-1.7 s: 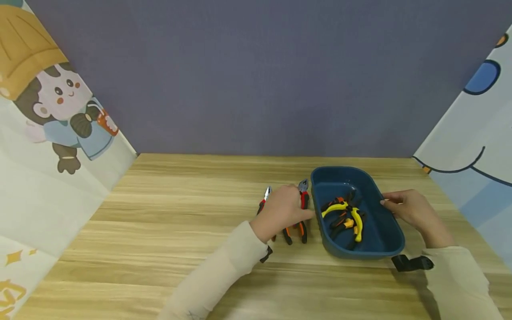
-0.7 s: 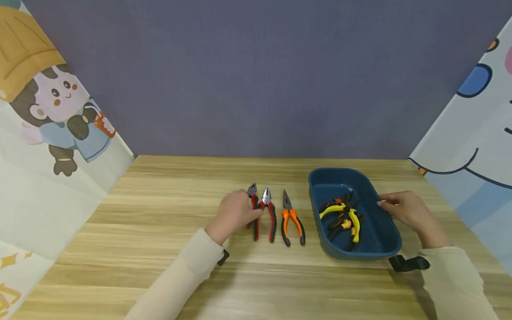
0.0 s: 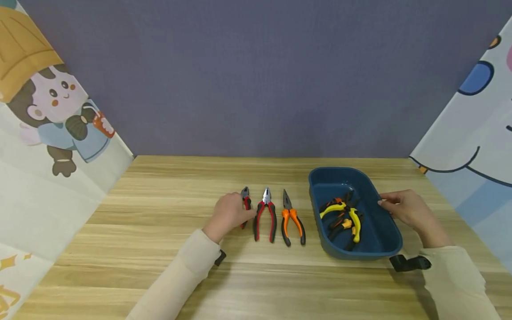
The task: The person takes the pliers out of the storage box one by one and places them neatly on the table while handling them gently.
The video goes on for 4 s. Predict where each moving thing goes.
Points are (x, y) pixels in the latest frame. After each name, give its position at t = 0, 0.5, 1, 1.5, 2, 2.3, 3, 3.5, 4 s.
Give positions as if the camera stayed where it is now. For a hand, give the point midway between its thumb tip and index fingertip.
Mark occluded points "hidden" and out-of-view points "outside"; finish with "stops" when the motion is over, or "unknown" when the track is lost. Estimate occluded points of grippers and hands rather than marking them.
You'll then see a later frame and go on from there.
left hand: (250, 217) (250, 220) (249, 222) (247, 222) (246, 223) (250, 215) (274, 208) (300, 208) (332, 213)

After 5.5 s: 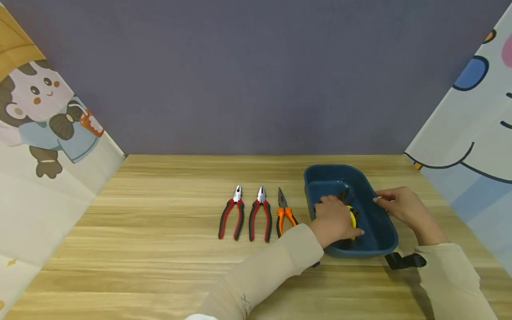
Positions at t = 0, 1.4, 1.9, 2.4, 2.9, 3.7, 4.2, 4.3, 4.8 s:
yellow and black needle-nose pliers: (347, 209) (347, 211) (349, 210) (350, 208) (351, 204) (312, 198) (288, 206) (285, 206) (268, 206)
left hand: (355, 219) (353, 228) (353, 227) (355, 228) (353, 230) (311, 226) (290, 219) (285, 226) (268, 225)

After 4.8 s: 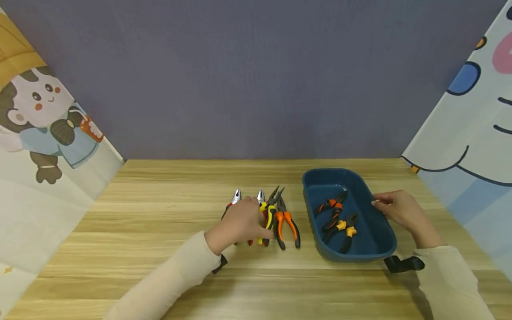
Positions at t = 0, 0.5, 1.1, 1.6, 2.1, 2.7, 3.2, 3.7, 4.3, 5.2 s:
yellow and black needle-nose pliers: (267, 209) (251, 213) (230, 212) (218, 212) (210, 210) (207, 209) stops
left hand: (267, 228) (250, 232) (230, 232) (218, 227) (210, 224) (209, 228) stops

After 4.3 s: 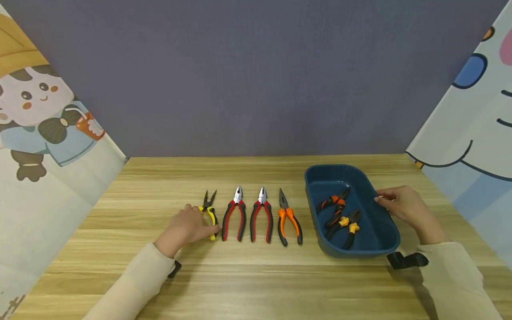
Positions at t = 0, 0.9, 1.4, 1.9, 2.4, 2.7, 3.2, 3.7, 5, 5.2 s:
left hand: (208, 226) (208, 225) (207, 224) (204, 220) (216, 213) (228, 208) (253, 205) (276, 204) (335, 210) (340, 211)

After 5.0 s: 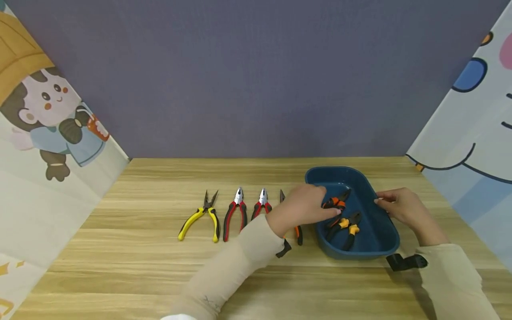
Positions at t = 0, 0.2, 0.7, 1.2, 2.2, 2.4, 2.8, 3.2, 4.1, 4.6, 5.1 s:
black and orange striped long-nose pliers: (338, 203) (338, 203) (338, 203) (338, 203) (341, 203) (341, 203) (341, 204) (341, 203) (342, 203) (346, 201) (352, 196)
left hand: (334, 211) (340, 212) (342, 213) (341, 221) (341, 220) (341, 221) (340, 222) (341, 221) (344, 222) (348, 218) (351, 218)

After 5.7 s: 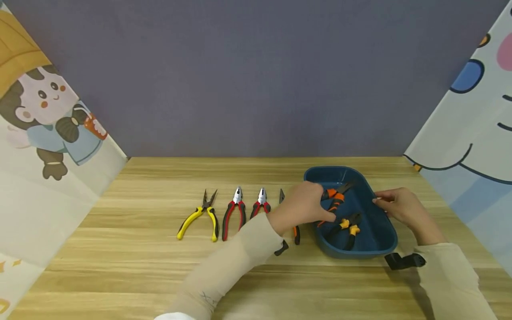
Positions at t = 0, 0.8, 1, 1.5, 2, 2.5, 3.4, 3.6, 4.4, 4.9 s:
black and orange striped long-nose pliers: (335, 196) (282, 204) (269, 204) (240, 208) (219, 210) (205, 205) (180, 201) stops
left hand: (329, 217) (277, 222) (263, 223) (232, 228) (213, 224) (201, 223) (177, 219) (175, 220) stops

